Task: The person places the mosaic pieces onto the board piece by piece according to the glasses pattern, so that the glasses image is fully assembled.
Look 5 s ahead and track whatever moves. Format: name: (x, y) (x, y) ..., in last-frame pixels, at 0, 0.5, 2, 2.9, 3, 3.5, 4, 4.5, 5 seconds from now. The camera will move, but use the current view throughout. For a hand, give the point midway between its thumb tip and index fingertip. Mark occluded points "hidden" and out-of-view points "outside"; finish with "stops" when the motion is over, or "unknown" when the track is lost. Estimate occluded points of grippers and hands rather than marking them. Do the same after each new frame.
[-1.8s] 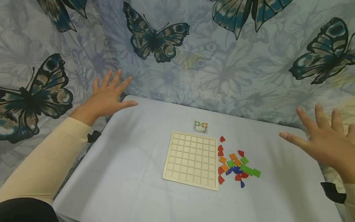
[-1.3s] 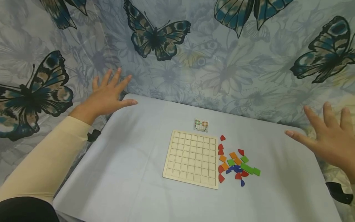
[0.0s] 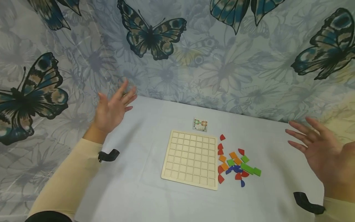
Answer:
green square tile: (257, 172) (257, 172) (258, 170) (260, 170) (260, 169) (256, 164) (234, 151) (209, 142) (189, 137)
left hand: (121, 87) (142, 111) (175, 147) (175, 148) (175, 148) (175, 147) (176, 150) stops
right hand: (326, 129) (289, 145) (262, 171) (264, 170) (265, 170) (262, 163) (238, 149) (214, 141) (193, 137)

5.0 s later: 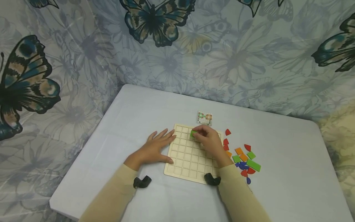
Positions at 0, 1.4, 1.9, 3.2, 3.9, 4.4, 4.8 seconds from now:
green square tile: (194, 133) (184, 136) stops
right hand: (198, 133) (189, 134) (189, 134) (217, 119) (256, 112) (257, 117) (240, 124)

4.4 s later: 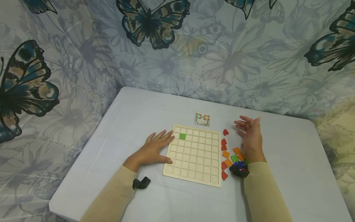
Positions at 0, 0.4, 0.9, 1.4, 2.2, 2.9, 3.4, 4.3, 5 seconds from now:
red quarter-circle tile: (225, 132) (225, 132) (225, 131) (224, 130) (225, 131) (228, 128) (222, 126) (194, 130) (179, 132)
right hand: (253, 117) (237, 124) (230, 130) (230, 131) (229, 131) (231, 129) (227, 122) (201, 127) (185, 130)

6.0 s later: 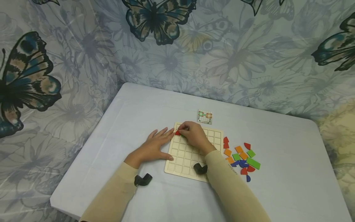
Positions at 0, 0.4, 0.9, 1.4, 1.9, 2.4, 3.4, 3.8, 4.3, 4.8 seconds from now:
right hand: (183, 131) (184, 130) (184, 132) (183, 133) (183, 133) (182, 134) (183, 133) (183, 133) (187, 120) (215, 113)

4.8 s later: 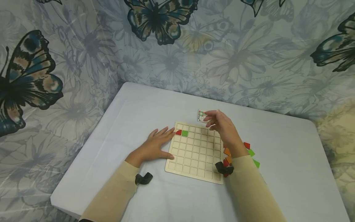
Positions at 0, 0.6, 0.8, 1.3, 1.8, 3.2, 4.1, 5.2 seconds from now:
red quarter-circle tile: (226, 139) (226, 139) (226, 139) (226, 139) (226, 139) (228, 138) (232, 134) (215, 131)
right hand: (216, 113) (245, 120) (252, 123) (243, 128) (231, 136) (234, 138) (236, 133) (219, 130)

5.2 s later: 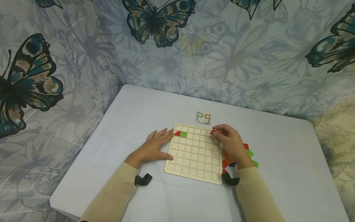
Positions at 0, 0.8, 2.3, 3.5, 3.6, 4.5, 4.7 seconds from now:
red quarter-circle tile: (213, 132) (196, 132) (189, 136) stops
right hand: (218, 131) (201, 131) (196, 131) (236, 126) (240, 128) (271, 138) (269, 141)

